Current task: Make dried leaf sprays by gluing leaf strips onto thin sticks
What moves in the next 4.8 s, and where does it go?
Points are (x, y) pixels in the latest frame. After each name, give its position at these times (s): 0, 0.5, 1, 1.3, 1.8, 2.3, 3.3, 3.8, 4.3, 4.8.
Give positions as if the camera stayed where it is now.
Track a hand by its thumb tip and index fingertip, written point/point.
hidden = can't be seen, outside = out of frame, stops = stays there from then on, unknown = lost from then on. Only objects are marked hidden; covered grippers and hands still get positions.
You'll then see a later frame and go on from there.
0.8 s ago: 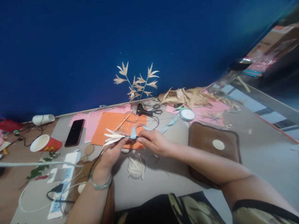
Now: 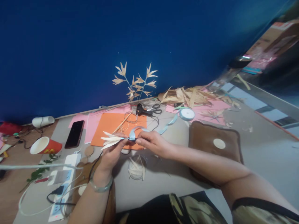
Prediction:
small dried leaf sprig on a thin stem: (113, 140) (113, 140) (113, 140) (113, 140) (113, 140) (113, 139) (114, 137) (115, 136) stops
left hand: (126, 139)/(125, 138) (126, 139)/(125, 138) (126, 140)/(125, 139) (126, 140)/(126, 141) (127, 141)/(126, 139) (126, 140)/(126, 139) (127, 141)/(125, 139) (127, 140)/(127, 141) (127, 140)/(127, 140) (129, 140)/(130, 142)

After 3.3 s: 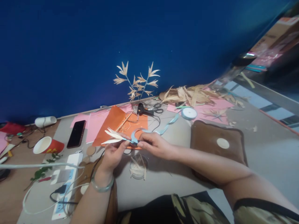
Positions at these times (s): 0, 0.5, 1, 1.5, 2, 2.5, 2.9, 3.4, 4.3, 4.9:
small dried leaf sprig on a thin stem: (115, 137) (116, 136) (117, 135) (118, 134) (119, 135) (119, 135) (118, 132) (114, 130) (112, 130) (115, 132)
light blue ribbon strip: (134, 138) (134, 138) (134, 139) (134, 138) (135, 139) (134, 138) (141, 154) (140, 151) (136, 149) (140, 149)
blue and black craft cutter: hidden hidden hidden hidden hidden hidden (146, 123) (164, 125) (169, 126) (169, 126)
left hand: (128, 140)/(126, 139) (128, 140)/(129, 140) (128, 140)/(129, 140) (130, 140)/(132, 141) (129, 141)/(131, 141) (130, 141)/(132, 140) (129, 137)/(131, 140) (124, 132)/(125, 134) (122, 129)/(125, 131) (124, 130)/(127, 135)
right hand: (137, 144)/(142, 147) (137, 144)/(141, 148) (137, 144)/(140, 148) (137, 144)/(141, 148) (136, 146)/(140, 148) (136, 145)/(141, 148) (146, 126)/(151, 131) (168, 125)/(171, 123) (124, 130)/(126, 135) (128, 131)/(129, 136)

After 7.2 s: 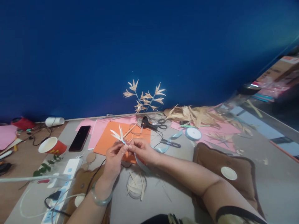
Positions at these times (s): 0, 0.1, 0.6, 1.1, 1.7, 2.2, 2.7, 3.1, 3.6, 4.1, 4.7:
small dried leaf sprig on a thin stem: (120, 136) (119, 136) (117, 135) (118, 136) (117, 135) (118, 135) (119, 133) (119, 131) (126, 133) (128, 134) (129, 134)
light blue ribbon strip: (141, 164) (140, 164) (140, 163) (141, 165) (141, 164) (141, 165) (137, 164) (135, 162) (134, 164) stops
left hand: (127, 145)/(129, 145) (127, 146)/(128, 146) (125, 144)/(128, 146) (127, 145)/(129, 145) (127, 144)/(129, 145) (129, 146)/(129, 147) (125, 143)/(126, 145) (122, 141)/(124, 144) (129, 145)/(129, 146) (131, 146)/(132, 149) (132, 146)/(132, 149)
right hand: (128, 146)/(130, 152) (128, 146)/(130, 152) (128, 144)/(130, 149) (129, 143)/(130, 149) (128, 143)/(131, 148) (128, 144)/(130, 149) (126, 145)/(125, 151) (128, 142)/(128, 140) (128, 143)/(127, 142) (129, 142)/(128, 144) (128, 142)/(129, 144)

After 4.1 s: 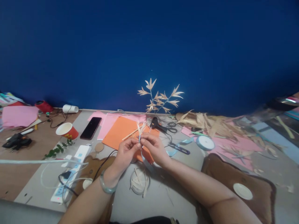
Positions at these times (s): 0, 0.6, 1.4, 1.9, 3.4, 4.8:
small dried leaf sprig on a thin stem: (140, 131) (141, 131) (134, 131) (134, 131) (130, 129) (131, 129)
left hand: (141, 143)/(141, 146) (142, 143)/(142, 147) (140, 141)/(138, 143) (141, 142)/(136, 144) (139, 140)/(137, 143) (138, 141)/(133, 144)
right hand: (141, 139)/(139, 141) (140, 139)/(140, 141) (149, 138)/(150, 139) (141, 136)/(142, 140) (149, 134)/(147, 140) (144, 153)/(146, 155)

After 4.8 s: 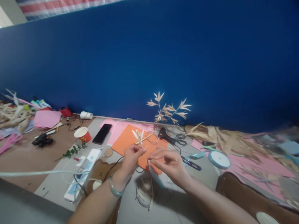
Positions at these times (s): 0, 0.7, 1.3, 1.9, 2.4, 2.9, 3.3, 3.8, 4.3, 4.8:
small dried leaf sprig on a thin stem: (140, 138) (138, 139) (141, 140) (147, 146) (150, 147) (152, 148) (150, 148) (148, 147) (148, 150) (151, 148)
light blue ribbon strip: (154, 174) (153, 166) (155, 168) (154, 173) (155, 175) (152, 172) (151, 174) (154, 173) (158, 174) (157, 174)
left hand: (146, 149)/(141, 152) (147, 149)/(142, 153) (149, 150)/(144, 155) (150, 155)/(146, 157) (150, 155)/(146, 159) (151, 154)/(146, 157) (151, 155)/(147, 157) (151, 155)/(146, 158) (150, 157)/(145, 159) (152, 157)/(147, 159)
right hand: (152, 160)/(153, 163) (145, 172)/(151, 177) (150, 171)/(152, 174) (145, 157)/(149, 156) (147, 155)/(150, 158) (148, 153)/(150, 157) (147, 153)/(150, 157) (148, 154)/(151, 157) stops

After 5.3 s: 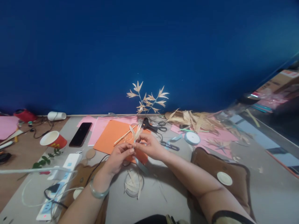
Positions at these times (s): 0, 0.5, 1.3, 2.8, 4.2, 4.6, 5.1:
small dried leaf sprig on a thin stem: (135, 135) (135, 136) (131, 133) (132, 132) (132, 131) (131, 132) (125, 130)
left hand: (134, 149)/(134, 151) (136, 151)/(134, 153) (133, 146)/(132, 149) (133, 144)/(131, 149) (134, 145)/(134, 151) (134, 145)/(134, 150) (131, 143)/(129, 147)
right hand: (133, 143)/(137, 146) (132, 145)/(135, 146) (132, 143)/(132, 142) (130, 142)/(133, 144) (130, 141)/(134, 143) (130, 141)/(133, 143) (131, 140)/(131, 139)

